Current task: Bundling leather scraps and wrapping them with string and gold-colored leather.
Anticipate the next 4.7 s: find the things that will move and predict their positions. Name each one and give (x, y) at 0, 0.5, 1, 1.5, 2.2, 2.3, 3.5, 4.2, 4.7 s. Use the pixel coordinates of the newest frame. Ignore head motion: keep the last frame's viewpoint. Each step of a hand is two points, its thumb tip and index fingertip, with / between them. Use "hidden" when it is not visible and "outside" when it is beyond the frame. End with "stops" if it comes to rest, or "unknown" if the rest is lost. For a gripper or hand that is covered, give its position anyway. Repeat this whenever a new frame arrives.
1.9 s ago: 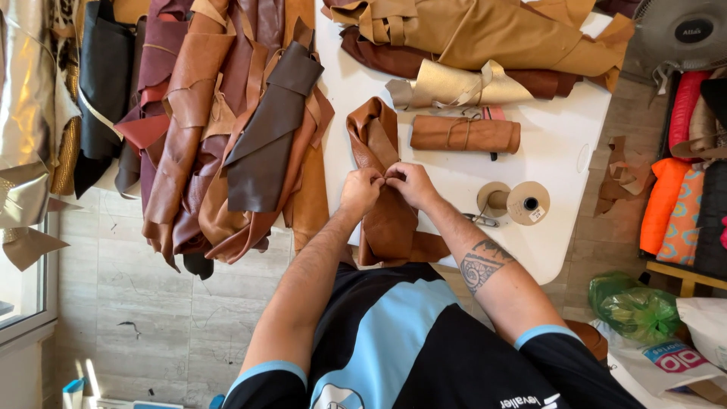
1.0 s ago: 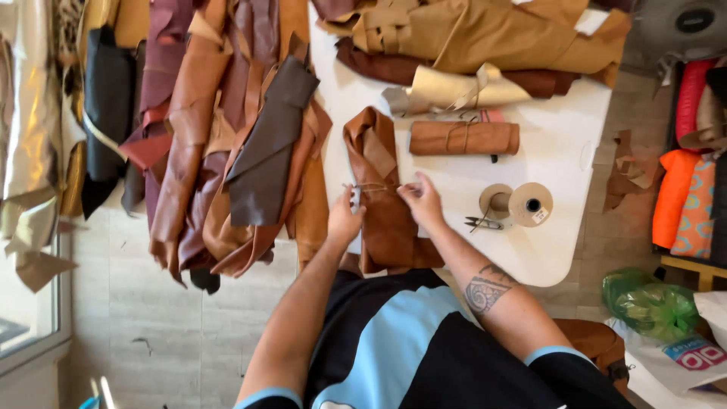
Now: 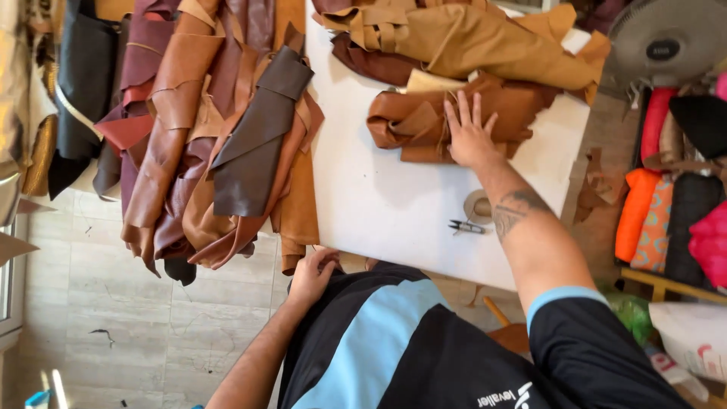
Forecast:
dark brown leather roll: (261, 132) (261, 132) (264, 117) (389, 213) (382, 211) (383, 212) stops
cardboard spool of string: (486, 208) (486, 208) (486, 208) (486, 208) (500, 203) (510, 204) (483, 247) (500, 225) (498, 241)
left hand: (334, 261)/(338, 249) (282, 186)/(241, 156) (247, 170)/(229, 140) (338, 254)/(340, 222) (377, 252)/(384, 224) (390, 249)/(396, 220) (403, 179)/(405, 196) (418, 207)/(419, 213) (416, 202)/(411, 215)
right hand: (450, 147)/(446, 103) (354, 272)/(345, 261) (374, 243)/(372, 231) (385, 214)/(391, 209) (499, 212)/(501, 185) (512, 210)/(514, 184) (509, 241)/(509, 217) (511, 229)/(509, 210) (518, 227)/(518, 206)

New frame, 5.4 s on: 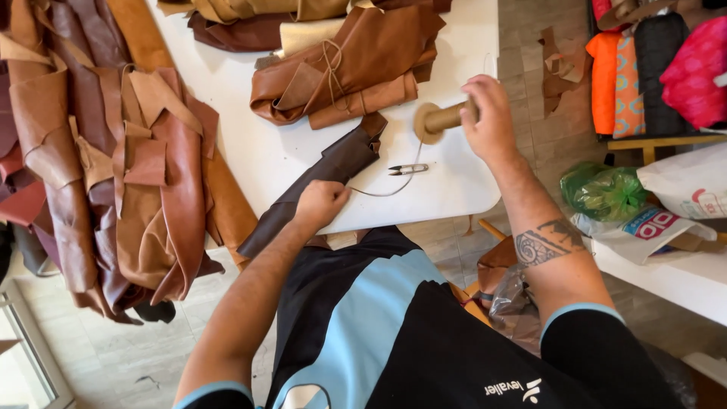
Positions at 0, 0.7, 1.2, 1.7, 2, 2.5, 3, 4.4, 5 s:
dark brown leather roll: (317, 182) (317, 182) (317, 182) (317, 182) (317, 182) (317, 182) (317, 182) (302, 191) (313, 202)
metal thread snips: (408, 169) (405, 170) (379, 192) (394, 183) (417, 191) (402, 173) (408, 172) (393, 188) (393, 188)
cut length of tan string: hidden hidden (338, 186) (302, 201) (318, 210) (325, 203) (320, 201) (332, 196) (308, 175)
left hand: (347, 191)/(339, 202) (329, 186)/(322, 207) (321, 199)/(324, 198) (341, 186)/(341, 172) (386, 157)/(386, 151) (391, 169)/(389, 169) (381, 176)/(378, 178) (314, 190)/(315, 187) (330, 215)/(325, 188)
right hand: (461, 109)/(464, 90) (408, 173)/(404, 159) (375, 190)/(369, 189) (385, 177)/(384, 186) (417, 179)/(408, 194) (396, 159)/(390, 173) (396, 177)/(401, 165) (335, 193)/(336, 194) (332, 188)/(336, 191)

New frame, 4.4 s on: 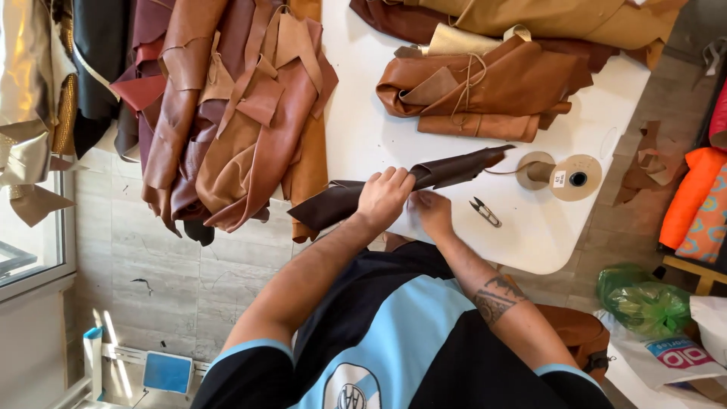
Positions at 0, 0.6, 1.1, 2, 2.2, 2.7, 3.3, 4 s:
dark brown leather roll: (395, 184) (396, 198) (395, 199) (390, 208) (396, 189) (423, 172) (418, 178) (417, 185)
cut length of tan string: (411, 198) (404, 171) (399, 177) (405, 201) (419, 194) (433, 184) (424, 178) (427, 186)
left hand: (404, 187)/(407, 184) (400, 215)/(411, 188) (393, 193)/(392, 174) (407, 191)/(416, 176) (419, 195)/(431, 176) (430, 180)/(427, 181) (419, 178)/(416, 181) (385, 201)/(394, 199)
right hand: (416, 197)/(415, 198) (421, 192)/(423, 196) (401, 174)/(407, 173) (410, 193)/(409, 192) (426, 182)/(427, 181) (434, 171)/(439, 169) (426, 182)/(424, 170) (459, 157)/(457, 164)

